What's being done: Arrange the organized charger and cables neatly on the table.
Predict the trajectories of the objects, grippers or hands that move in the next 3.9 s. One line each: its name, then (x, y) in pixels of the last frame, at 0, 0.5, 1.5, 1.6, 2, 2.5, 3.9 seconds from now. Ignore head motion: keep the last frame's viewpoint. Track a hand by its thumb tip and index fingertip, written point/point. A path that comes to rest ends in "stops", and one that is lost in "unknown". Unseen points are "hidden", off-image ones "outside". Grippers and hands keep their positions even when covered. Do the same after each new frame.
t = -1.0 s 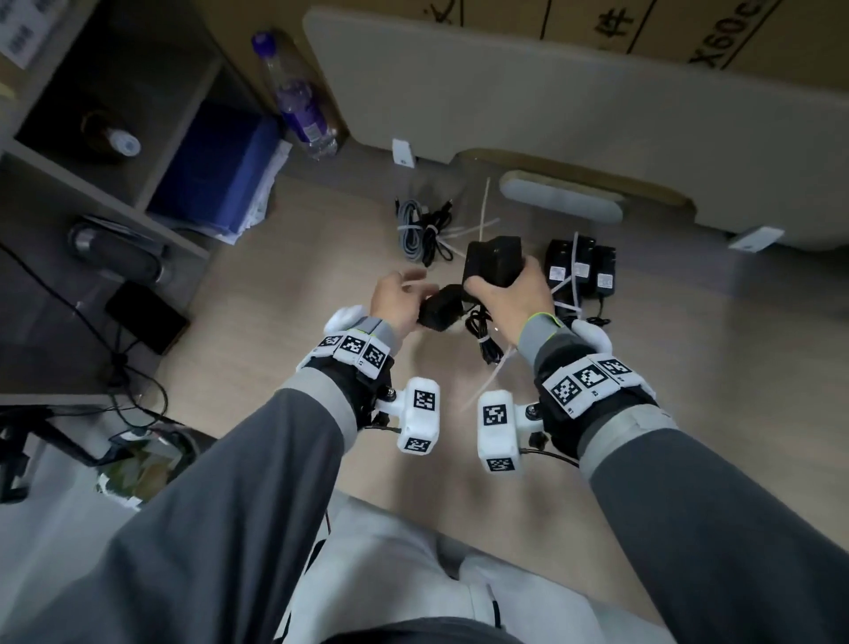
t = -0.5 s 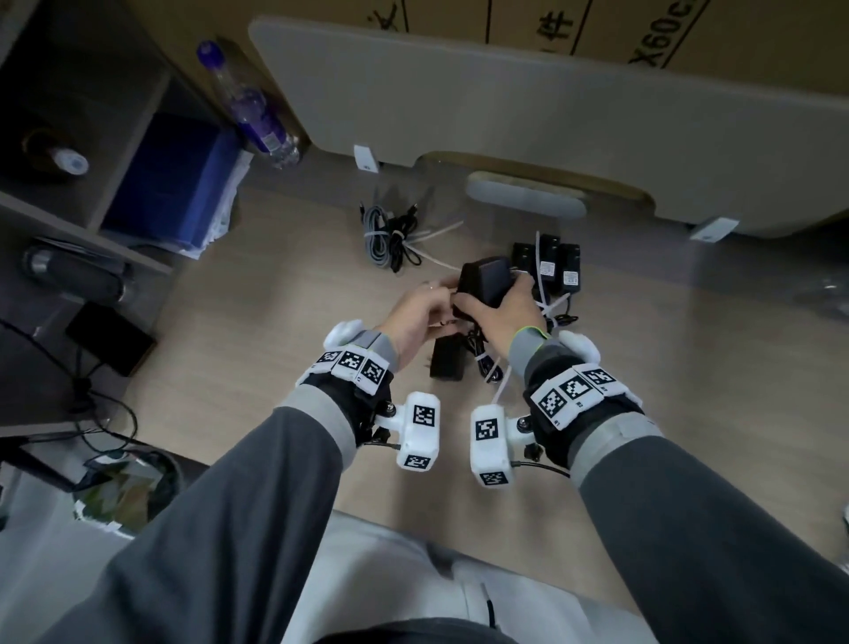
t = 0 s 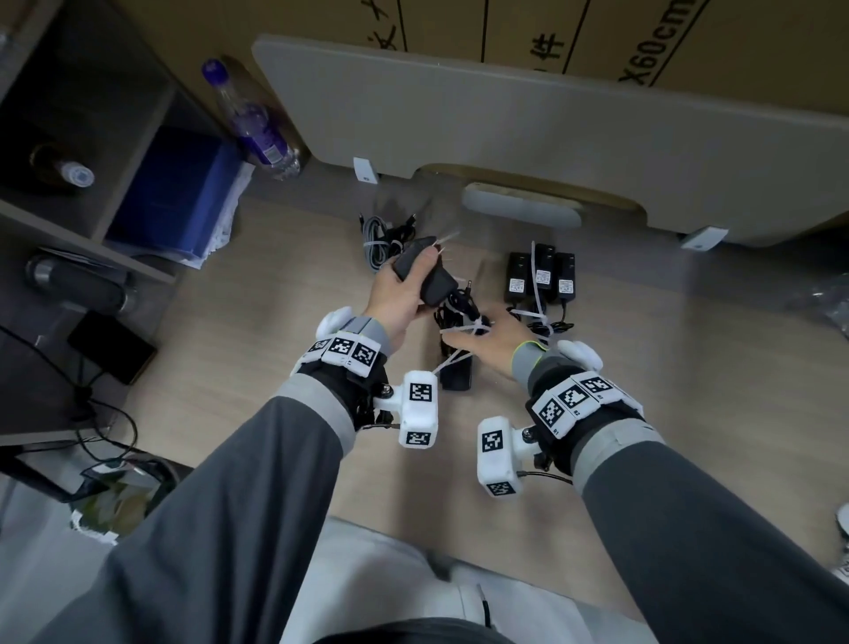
pair of black chargers with tied cables: (424, 270) (381, 293) (461, 287) (477, 290) (512, 314) (474, 277) (494, 254)
black charger with tied cable: (455, 368) (452, 367) (552, 262) (574, 274) (584, 282) (523, 252) (529, 259)
left hand: (435, 255)/(428, 261) (394, 280)/(381, 272) (469, 273)/(453, 273) (487, 275)/(472, 280) (533, 295)/(534, 301) (491, 264)/(488, 277) (519, 262)/(475, 259)
right hand: (445, 337)/(470, 320) (456, 356)/(470, 353) (539, 265)/(559, 255) (557, 273)/(577, 262) (544, 298)/(570, 290) (493, 264)/(513, 274) (569, 284)/(593, 277)

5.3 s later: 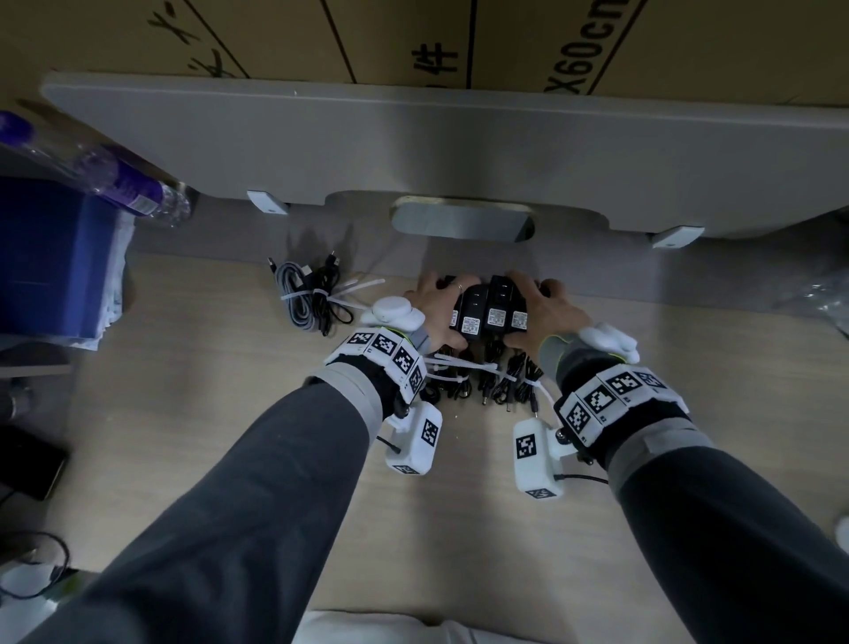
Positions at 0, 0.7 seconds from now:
left hand: (464, 349)/(476, 283) (437, 325)/(447, 284)
right hand: (508, 345)/(508, 279) (527, 350)/(517, 276)

